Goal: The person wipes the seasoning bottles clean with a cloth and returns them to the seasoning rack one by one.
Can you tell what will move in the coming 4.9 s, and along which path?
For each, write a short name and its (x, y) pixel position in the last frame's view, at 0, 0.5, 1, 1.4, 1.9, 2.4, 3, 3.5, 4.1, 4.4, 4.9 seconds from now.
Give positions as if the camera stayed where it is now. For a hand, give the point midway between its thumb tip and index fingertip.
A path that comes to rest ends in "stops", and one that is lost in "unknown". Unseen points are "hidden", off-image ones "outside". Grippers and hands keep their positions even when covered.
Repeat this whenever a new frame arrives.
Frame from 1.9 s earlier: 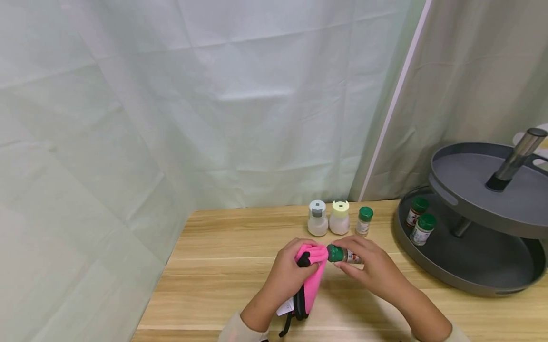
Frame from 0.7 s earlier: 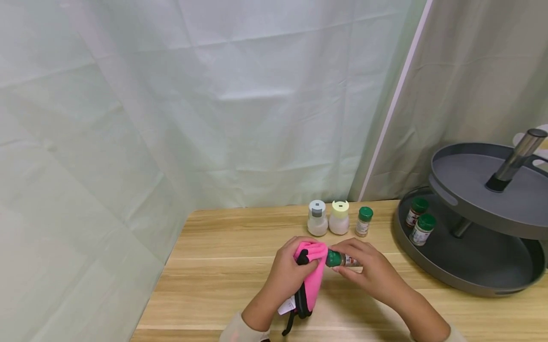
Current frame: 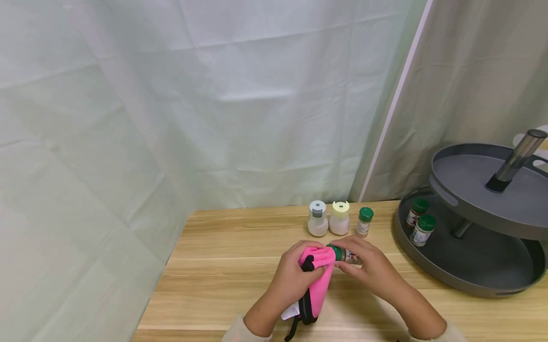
pink cloth with black trim: (316, 279) (311, 273) (315, 269) (317, 266) (328, 270) (336, 280) (322, 271) (329, 276) (332, 281) (322, 270) (325, 270)
left hand: (317, 258) (310, 250) (309, 244) (315, 248) (329, 256) (338, 269) (318, 245) (324, 251) (329, 257) (316, 242) (320, 246)
right hand: (324, 255) (323, 261) (329, 248) (333, 239) (336, 232) (343, 225) (335, 234) (339, 230) (345, 224) (334, 233) (337, 231)

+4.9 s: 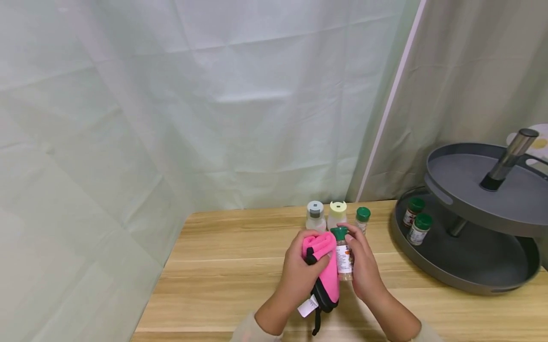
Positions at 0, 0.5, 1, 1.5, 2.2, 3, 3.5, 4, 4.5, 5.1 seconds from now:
pink cloth with black trim: (323, 270) (331, 280) (319, 270) (324, 272) (327, 276) (323, 273) (331, 280) (321, 271) (321, 271) (329, 280)
green-capped seasoning bottle: (342, 254) (348, 244) (340, 256) (342, 254) (343, 249) (342, 253) (348, 246) (340, 254) (341, 255) (346, 248)
left hand: (319, 245) (330, 262) (313, 243) (318, 248) (322, 253) (319, 249) (332, 266) (315, 247) (317, 249) (328, 264)

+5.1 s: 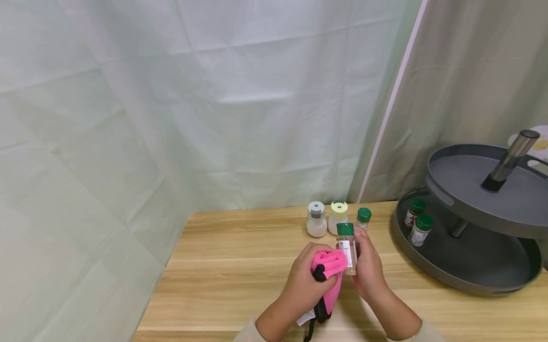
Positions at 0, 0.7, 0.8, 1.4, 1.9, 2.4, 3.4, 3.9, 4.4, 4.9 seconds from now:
pink cloth with black trim: (330, 280) (319, 269) (321, 271) (331, 284) (323, 276) (320, 271) (332, 284) (322, 269) (324, 271) (328, 274)
green-capped seasoning bottle: (347, 248) (341, 259) (342, 257) (349, 248) (342, 252) (343, 259) (350, 240) (345, 235) (349, 233) (352, 231)
left hand: (329, 264) (313, 245) (315, 247) (330, 266) (319, 253) (316, 247) (316, 248) (302, 237) (305, 240) (310, 242)
right hand: (342, 229) (326, 241) (327, 240) (345, 227) (332, 236) (329, 240) (343, 224) (333, 230) stops

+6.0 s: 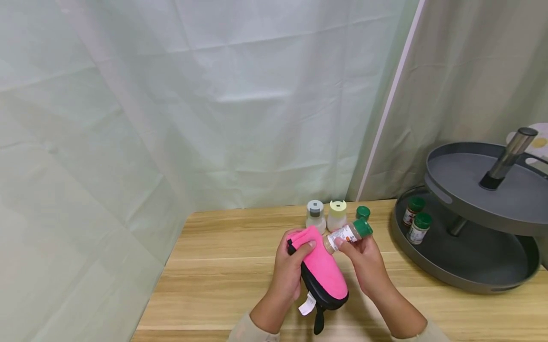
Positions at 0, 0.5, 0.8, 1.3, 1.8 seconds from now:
green-capped seasoning bottle: (347, 236) (350, 233) (349, 237) (349, 239) (363, 236)
right hand: (334, 232) (336, 230) (336, 233) (335, 236) (349, 234)

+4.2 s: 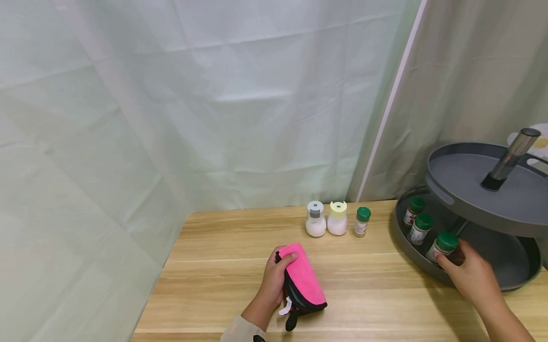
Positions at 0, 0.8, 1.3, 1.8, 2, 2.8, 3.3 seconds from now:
green-capped seasoning bottle: (442, 248) (434, 245) (427, 238) (422, 231) stops
green-capped seasoning bottle: (414, 212) (414, 209) (415, 202) (418, 197) stops
green-capped seasoning bottle: (420, 229) (417, 225) (415, 219) (413, 213) stops
right hand: (434, 248) (428, 243) (423, 236) (418, 231) (417, 229) (400, 221) (369, 222)

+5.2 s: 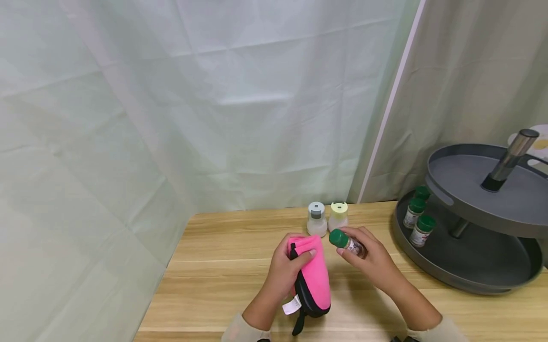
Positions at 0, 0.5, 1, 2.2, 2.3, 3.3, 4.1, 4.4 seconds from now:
green-capped seasoning bottle: (347, 243) (342, 249) (341, 251) (340, 249) (340, 248) (340, 256) (343, 249) (341, 250)
left hand: (303, 245) (307, 247) (311, 250) (308, 251) (309, 252) (307, 248) (312, 254) (313, 256)
right hand: (330, 241) (324, 247) (321, 251) (324, 249) (324, 249) (321, 258) (326, 248) (324, 251)

